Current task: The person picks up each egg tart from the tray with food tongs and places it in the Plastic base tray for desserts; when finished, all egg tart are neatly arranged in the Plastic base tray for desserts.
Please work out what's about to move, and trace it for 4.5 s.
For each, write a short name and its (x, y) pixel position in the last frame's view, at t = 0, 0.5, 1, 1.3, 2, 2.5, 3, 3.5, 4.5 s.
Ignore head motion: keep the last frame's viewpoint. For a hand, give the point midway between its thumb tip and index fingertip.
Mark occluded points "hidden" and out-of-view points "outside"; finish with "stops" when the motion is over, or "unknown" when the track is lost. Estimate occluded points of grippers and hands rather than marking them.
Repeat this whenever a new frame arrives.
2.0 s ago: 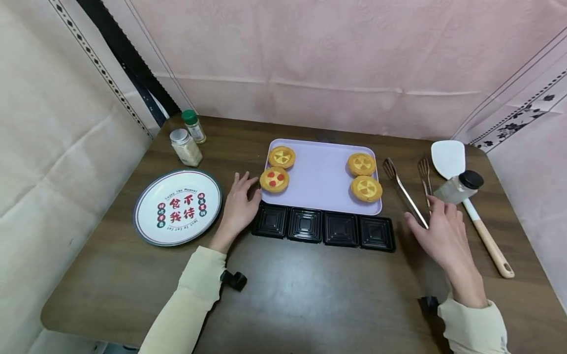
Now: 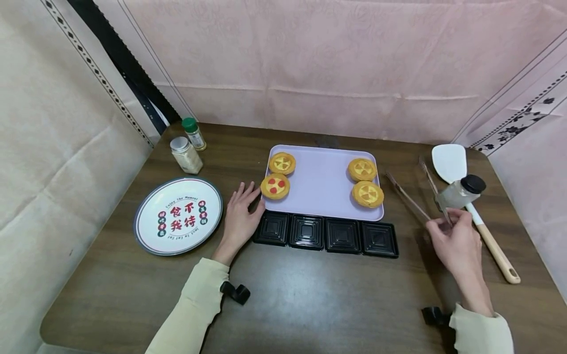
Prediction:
metal food tongs: (423, 195) (430, 186) (376, 174) (328, 171) (306, 176) (305, 174) (310, 167) (323, 206) (313, 213)
egg tart with yellow fruit: (282, 163) (282, 163) (282, 163) (282, 163) (282, 163) (283, 163) (284, 153) (276, 214) (273, 224)
right hand: (442, 215) (445, 202) (387, 187) (343, 181) (315, 185) (313, 182) (322, 176) (347, 208) (332, 214)

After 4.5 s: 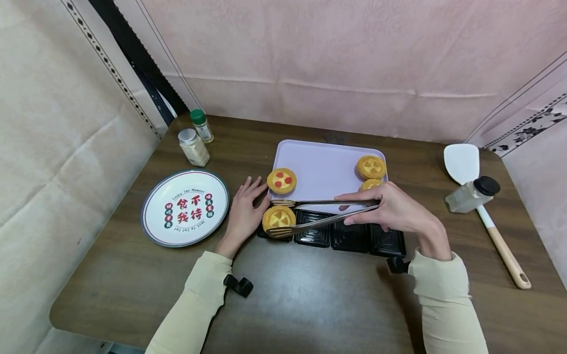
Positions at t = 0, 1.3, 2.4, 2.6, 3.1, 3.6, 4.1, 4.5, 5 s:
metal food tongs: (325, 212) (329, 182) (323, 187) (326, 185) (364, 199) (372, 219) (371, 222) (371, 222) (399, 177)
egg tart with red fruit: (282, 181) (282, 181) (282, 181) (284, 176) (309, 189) (316, 219) (315, 223) stops
right hand: (341, 212) (344, 188) (337, 193) (340, 191) (379, 203) (391, 220) (390, 222) (390, 223) (413, 188)

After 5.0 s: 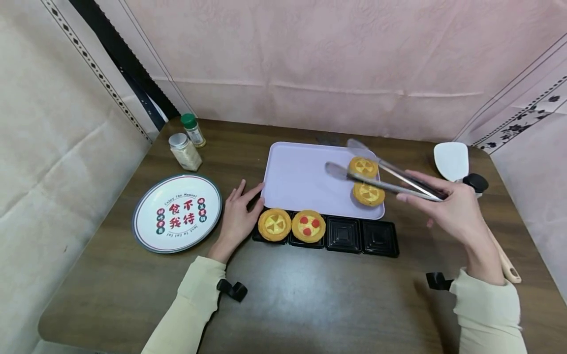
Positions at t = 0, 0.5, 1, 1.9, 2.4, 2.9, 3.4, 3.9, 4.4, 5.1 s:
metal food tongs: (390, 177) (404, 176) (399, 180) (399, 176) (407, 203) (409, 229) (406, 230) (406, 228) (426, 186) (423, 195)
egg tart with yellow fruit: (363, 168) (363, 168) (363, 168) (360, 161) (344, 196) (348, 231) (346, 233) stops
right hand: (403, 187) (414, 184) (410, 186) (410, 184) (427, 207) (426, 227) (422, 229) (423, 225) (446, 196) (437, 202)

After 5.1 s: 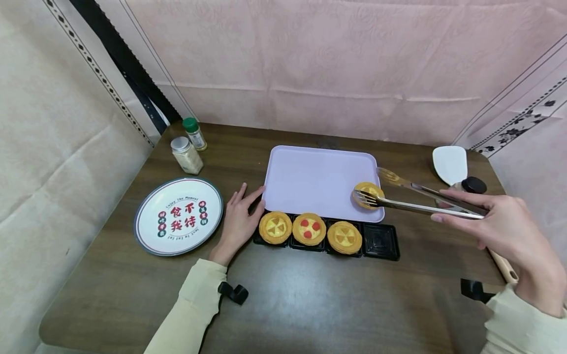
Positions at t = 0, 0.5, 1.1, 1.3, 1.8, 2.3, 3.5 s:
metal food tongs: (423, 198) (416, 202) (411, 209) (409, 208) (427, 211) (442, 249) (439, 210)
egg tart with yellow fruit: (369, 196) (369, 196) (368, 196) (369, 195) (377, 195) (385, 236) (383, 240)
right hand: (436, 204) (429, 208) (425, 215) (421, 216) (448, 221) (464, 254) (452, 223)

